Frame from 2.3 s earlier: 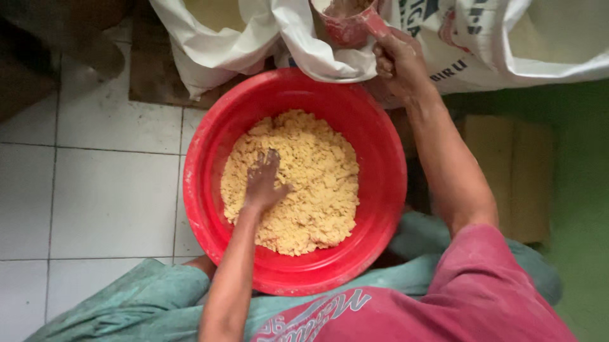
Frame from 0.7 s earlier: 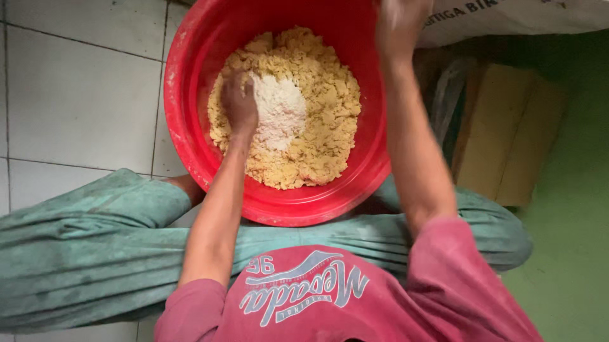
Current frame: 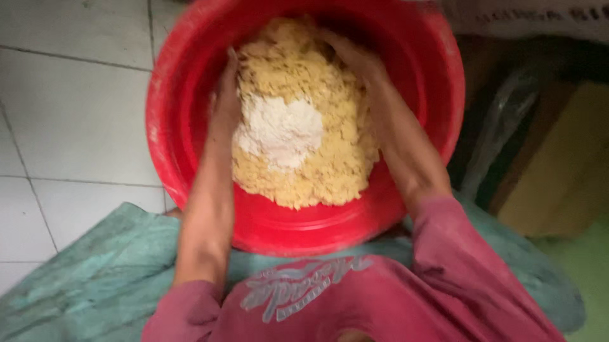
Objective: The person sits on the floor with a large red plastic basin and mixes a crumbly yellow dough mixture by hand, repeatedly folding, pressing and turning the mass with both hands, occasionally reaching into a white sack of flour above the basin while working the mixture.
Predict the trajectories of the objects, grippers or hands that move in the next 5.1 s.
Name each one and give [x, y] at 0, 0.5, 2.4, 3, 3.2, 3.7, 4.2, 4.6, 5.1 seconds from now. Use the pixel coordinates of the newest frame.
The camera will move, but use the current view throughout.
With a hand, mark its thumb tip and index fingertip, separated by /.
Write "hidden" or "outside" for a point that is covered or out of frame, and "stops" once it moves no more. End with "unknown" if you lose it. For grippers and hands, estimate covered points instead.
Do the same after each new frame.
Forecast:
crumbly yellow dough: [303, 114] [297, 127] [298, 121] [298, 121] [298, 115] [298, 123] [299, 111] [298, 108] [303, 109]
left hand: [228, 56]/[240, 51] [288, 139]/[282, 100] [291, 164]/[290, 118] [276, 151]/[288, 107] [279, 114]/[278, 67] [271, 171]/[280, 123] [255, 104]/[235, 79] [278, 161]/[270, 149] [253, 75]/[229, 53]
right hand: [313, 39]/[314, 30] [307, 149]/[308, 105] [317, 150]/[310, 104] [321, 125]/[293, 101] unknown

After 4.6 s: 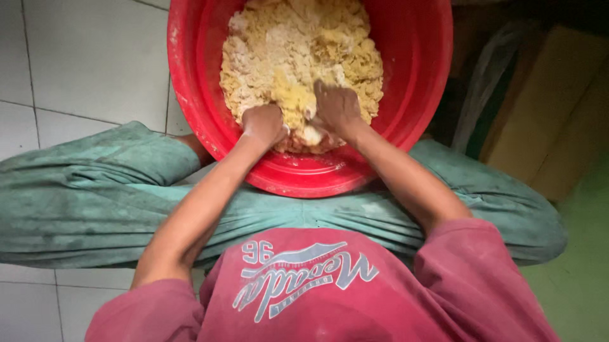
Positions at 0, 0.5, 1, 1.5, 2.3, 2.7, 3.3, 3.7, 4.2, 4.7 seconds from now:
crumbly yellow dough: [301, 72] [305, 73] [300, 79] [299, 82] [301, 94] [298, 96] [301, 93] [298, 93] [300, 84] [296, 82]
left hand: [279, 123]/[271, 114] [263, 38]/[243, 18] [269, 27]/[257, 18] [257, 140]/[259, 95] [291, 122]/[278, 106] [278, 89]/[267, 73] [265, 152]/[265, 97] [283, 93]/[270, 44] [280, 116]/[263, 101] [251, 53]/[229, 42]
right hand: [316, 117]/[320, 78] [324, 57]/[337, 8] [298, 59]/[296, 28] [294, 133]/[276, 97] [322, 128]/[346, 82] [306, 66]/[302, 51] [317, 149]/[332, 103] [308, 91]/[304, 51] [321, 122]/[328, 109] [349, 36]/[353, 35]

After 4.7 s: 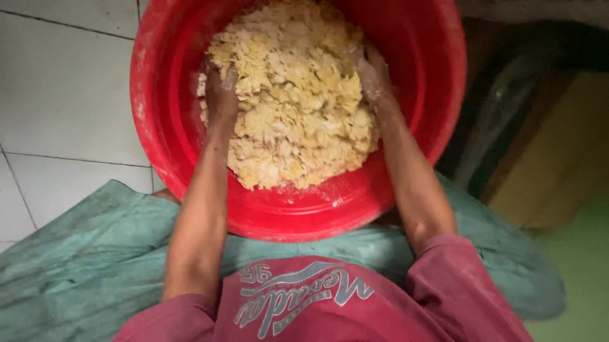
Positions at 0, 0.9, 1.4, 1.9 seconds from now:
crumbly yellow dough: [291, 95] [294, 118] stops
left hand: [237, 65]/[209, 49] [276, 88]/[272, 58] [259, 131]/[275, 80] [278, 128]/[297, 88]
right hand: [352, 43]/[356, 35] [305, 111]/[289, 85] [294, 135]/[280, 78] [318, 84]/[320, 42]

